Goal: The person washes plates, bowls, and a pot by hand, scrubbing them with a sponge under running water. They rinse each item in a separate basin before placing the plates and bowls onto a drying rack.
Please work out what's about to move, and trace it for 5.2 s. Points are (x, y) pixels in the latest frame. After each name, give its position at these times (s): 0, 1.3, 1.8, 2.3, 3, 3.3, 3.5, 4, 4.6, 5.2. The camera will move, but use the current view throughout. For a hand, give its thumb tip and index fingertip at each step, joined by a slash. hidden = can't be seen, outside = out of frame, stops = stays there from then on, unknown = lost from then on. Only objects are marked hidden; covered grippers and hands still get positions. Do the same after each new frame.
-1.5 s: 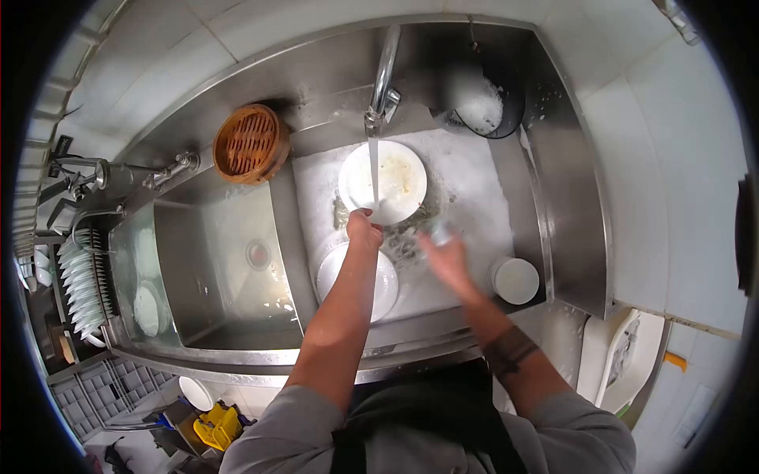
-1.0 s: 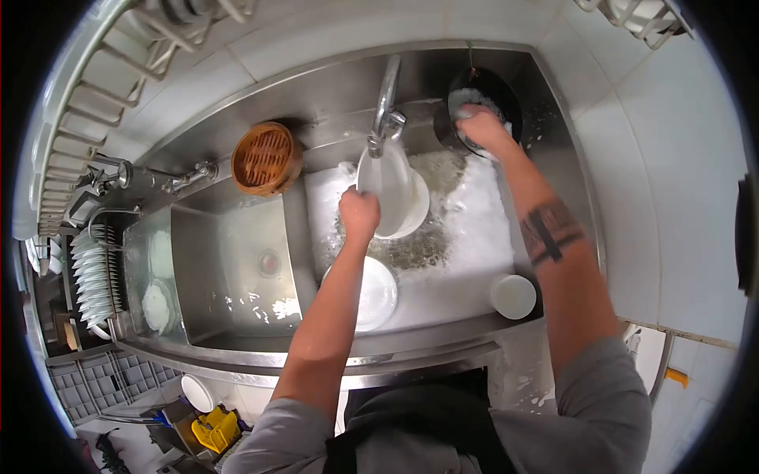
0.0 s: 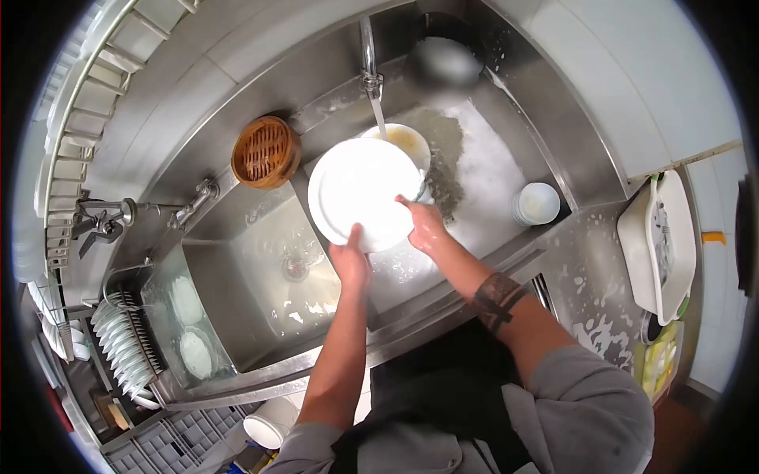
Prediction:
blue-green sponge: (422, 193) (381, 149) (414, 180) (407, 212) (438, 225) (430, 233) (463, 122) (434, 46) (367, 181) (427, 198)
white plate: (364, 194) (411, 161) (385, 181) (375, 175) (391, 229) (390, 252) stops
white plate: (398, 149) (398, 149) (398, 149) (398, 149) (398, 149) (398, 149) (392, 152) (392, 137) (398, 208) (367, 204)
left hand: (353, 220)/(344, 212) (382, 162)/(380, 158) (360, 183)/(355, 178) (351, 209)/(349, 206) (359, 229)/(345, 233) (392, 184)/(391, 183) (383, 180)/(385, 182) (387, 133)/(380, 132) (363, 197)/(360, 210) (341, 222)/(344, 219)
right hand: (396, 195)/(397, 188) (380, 169)/(370, 152) (416, 193)/(404, 171) (403, 183)/(406, 171) (420, 222)/(421, 211) (418, 239)/(422, 227) (448, 120)/(455, 110) (428, 51)/(427, 46) (373, 198)/(370, 171) (392, 226)/(390, 212)

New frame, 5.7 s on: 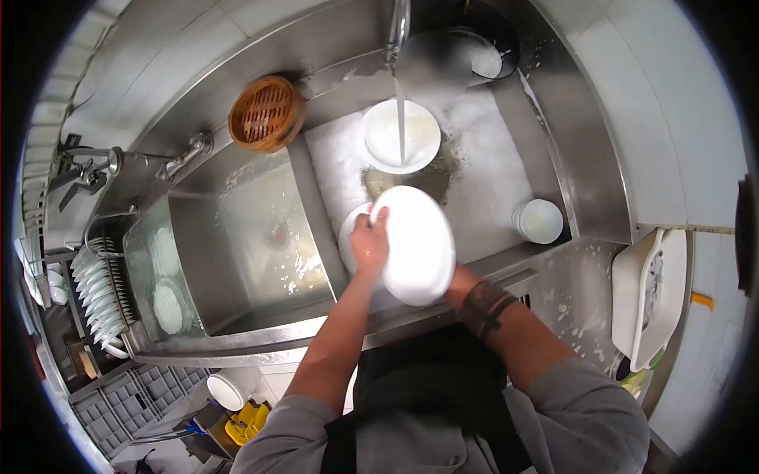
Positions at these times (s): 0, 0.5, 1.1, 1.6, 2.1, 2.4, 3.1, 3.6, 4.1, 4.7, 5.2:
blue-green sponge: (421, 207) (417, 215) (464, 53) (364, 159) (367, 165) (358, 177) (410, 206) (435, 222) (462, 41) (362, 143) (398, 210)
white plate: (412, 245) (387, 249) (387, 249) (387, 249) (387, 249) (387, 249) (387, 249) hidden hidden hidden hidden
white plate: (401, 136) (401, 136) (411, 118) (394, 172) (384, 212) (377, 205) (383, 184) (388, 245) (380, 249) stops
white plate: hidden hidden (408, 130) (408, 130) (408, 130) (408, 130) (408, 130) (408, 130) (410, 109) (403, 160) (359, 206)
left hand: (393, 210)/(378, 220) (403, 174)/(402, 172) (401, 134)/(408, 135) (353, 157)/(355, 161) (347, 198)/(344, 193) (349, 203)/(345, 199) (347, 194)/(342, 190) (391, 165)/(392, 165) (397, 130)/(401, 129) (358, 150)/(355, 158) (323, 196)/(326, 195)
right hand: (422, 202)/(394, 197) (407, 221)/(416, 206) (462, 60)/(456, 47) (386, 179)/(390, 149) (362, 177)/(367, 150) (346, 192)/(352, 161) (414, 192)/(411, 186) (420, 226)/(422, 221) (468, 43)/(474, 32) (364, 166)/(359, 143) (398, 215)/(398, 194)

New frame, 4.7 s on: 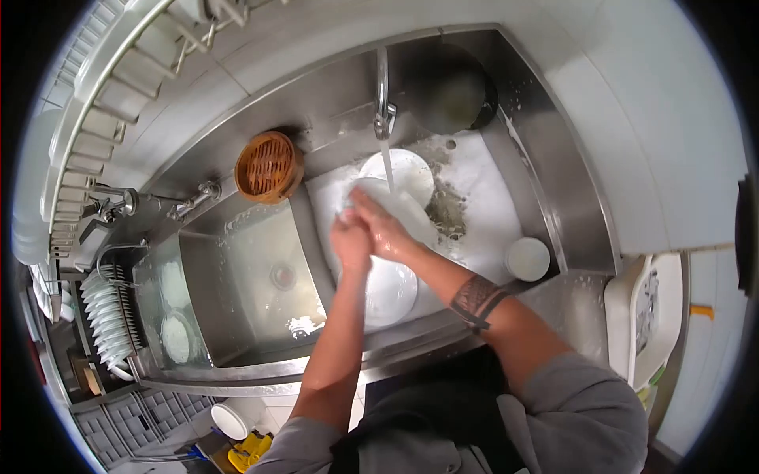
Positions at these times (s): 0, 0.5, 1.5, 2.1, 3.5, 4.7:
blue-green sponge: (353, 199) (389, 258) hidden (445, 226) (371, 262) (425, 242)
white plate: (389, 216) (354, 255) (387, 260) (380, 292) stops
white plate: (398, 177) (398, 177) (398, 177) (392, 180) (357, 250) (363, 255)
left hand: (350, 206)/(349, 212) (321, 246)/(325, 245) (351, 255)/(347, 268) (396, 200)/(399, 199) (323, 237)/(329, 239) (336, 275)/(332, 243)
right hand: (356, 220)/(352, 199) (390, 263)/(389, 243) (408, 262)/(390, 248) (431, 226)/(448, 214) (373, 276)/(368, 255) (421, 252)/(420, 231)

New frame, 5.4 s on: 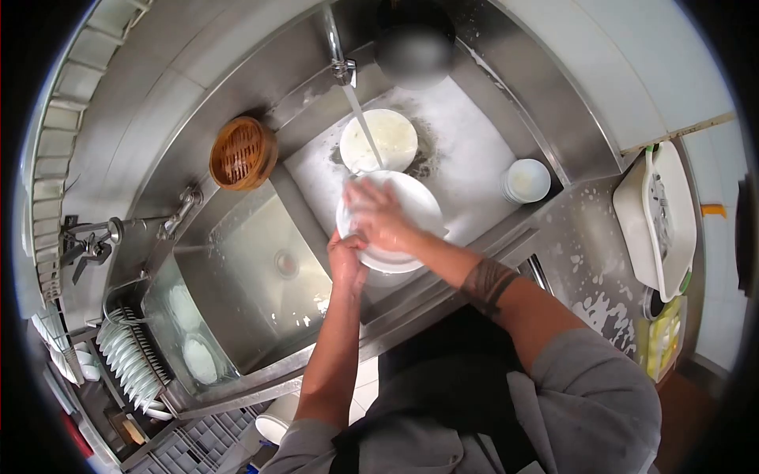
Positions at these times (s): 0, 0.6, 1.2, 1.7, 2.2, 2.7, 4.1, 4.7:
blue-green sponge: (359, 193) (396, 186) (427, 180) (400, 42) (454, 96) (440, 154) (383, 236) (351, 204)
white plate: (390, 220) (386, 231) (389, 257) stops
white plate: (378, 142) (378, 142) (377, 137) (378, 131) (381, 128) (391, 130) (354, 191) (392, 194)
left hand: (362, 240)/(355, 212) (355, 234)/(350, 246) (378, 153)/(378, 157) (375, 164)/(375, 166) (363, 150)/(368, 150) (372, 134)/(372, 129) (346, 224)/(345, 219) (335, 200)/(356, 188)
right hand: (361, 225)/(350, 207) (412, 196)/(389, 201) (418, 188)/(422, 175) (408, 50)/(401, 38) (447, 101)/(447, 85) (438, 148)/(433, 140) (372, 222)/(375, 212) (352, 212)/(342, 204)

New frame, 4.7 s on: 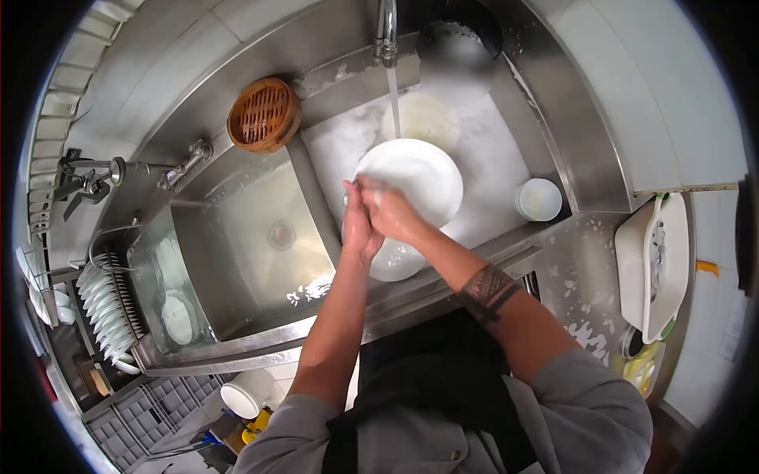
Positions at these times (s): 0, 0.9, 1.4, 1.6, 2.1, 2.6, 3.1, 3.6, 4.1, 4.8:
blue-green sponge: (369, 187) (382, 215) (419, 200) (431, 196) (493, 86) (440, 29) (361, 139) (377, 200) (382, 134) (404, 215)
white plate: (408, 186) (383, 194) (392, 222) (394, 239) (384, 246) stops
white plate: (420, 123) (420, 123) (420, 123) (420, 123) (422, 117) (418, 109) (395, 158) (366, 195) (372, 196) (360, 182)
left hand: (354, 180)/(376, 173) (344, 183)/(347, 188) (364, 205)/(354, 217) (368, 222)/(356, 213) (413, 132)/(414, 137) (394, 116)/(393, 115) (370, 132)/(380, 136) (333, 176)/(336, 190) (346, 198)/(360, 187) (345, 206)/(343, 197)
right hand: (369, 196)/(360, 185) (390, 220)/(384, 204) (429, 204)/(406, 198) (417, 208)/(421, 193) (482, 89)/(494, 77) (439, 40)/(437, 33) (360, 151)/(357, 147) (376, 208)/(374, 180) (369, 147)/(384, 114) (387, 197)/(392, 192)

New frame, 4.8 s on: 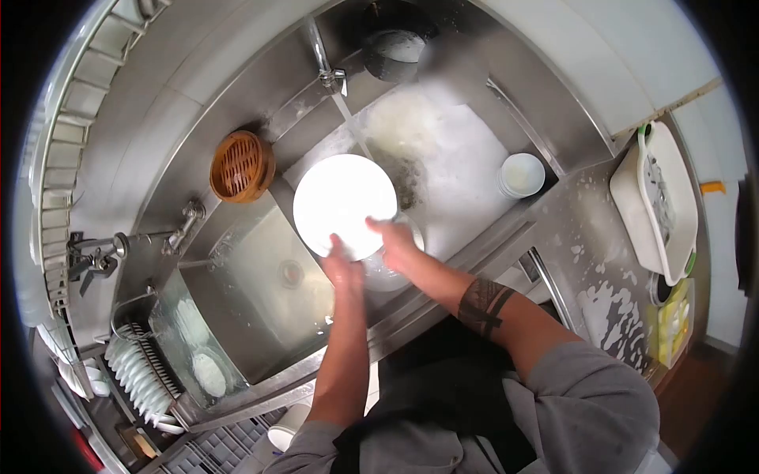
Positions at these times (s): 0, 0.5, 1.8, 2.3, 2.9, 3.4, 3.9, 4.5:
blue-green sponge: (390, 226) (428, 205) (375, 131) (351, 176) (395, 166) (364, 221) (388, 185) (420, 224)
white plate: (345, 206) (388, 227) (389, 258) (389, 258) (389, 258) (389, 258) hidden hidden
white plate: (402, 124) (402, 124) (363, 146) (383, 188) (341, 211) (333, 230) (368, 249) (380, 253)
left hand: (333, 232)/(331, 224) (335, 226)/(333, 224) (320, 146)/(330, 155) (343, 181)/(350, 192) (300, 222)/(304, 208) (305, 224)/(313, 220) (334, 232)/(341, 236) (357, 237)/(337, 233)
right hand: (368, 214)/(374, 207) (406, 220)/(404, 213) (379, 133)/(370, 120) (347, 183)/(341, 166) (372, 178)/(374, 160) (362, 229)/(353, 202) (387, 192)/(377, 181) (399, 232)/(409, 217)

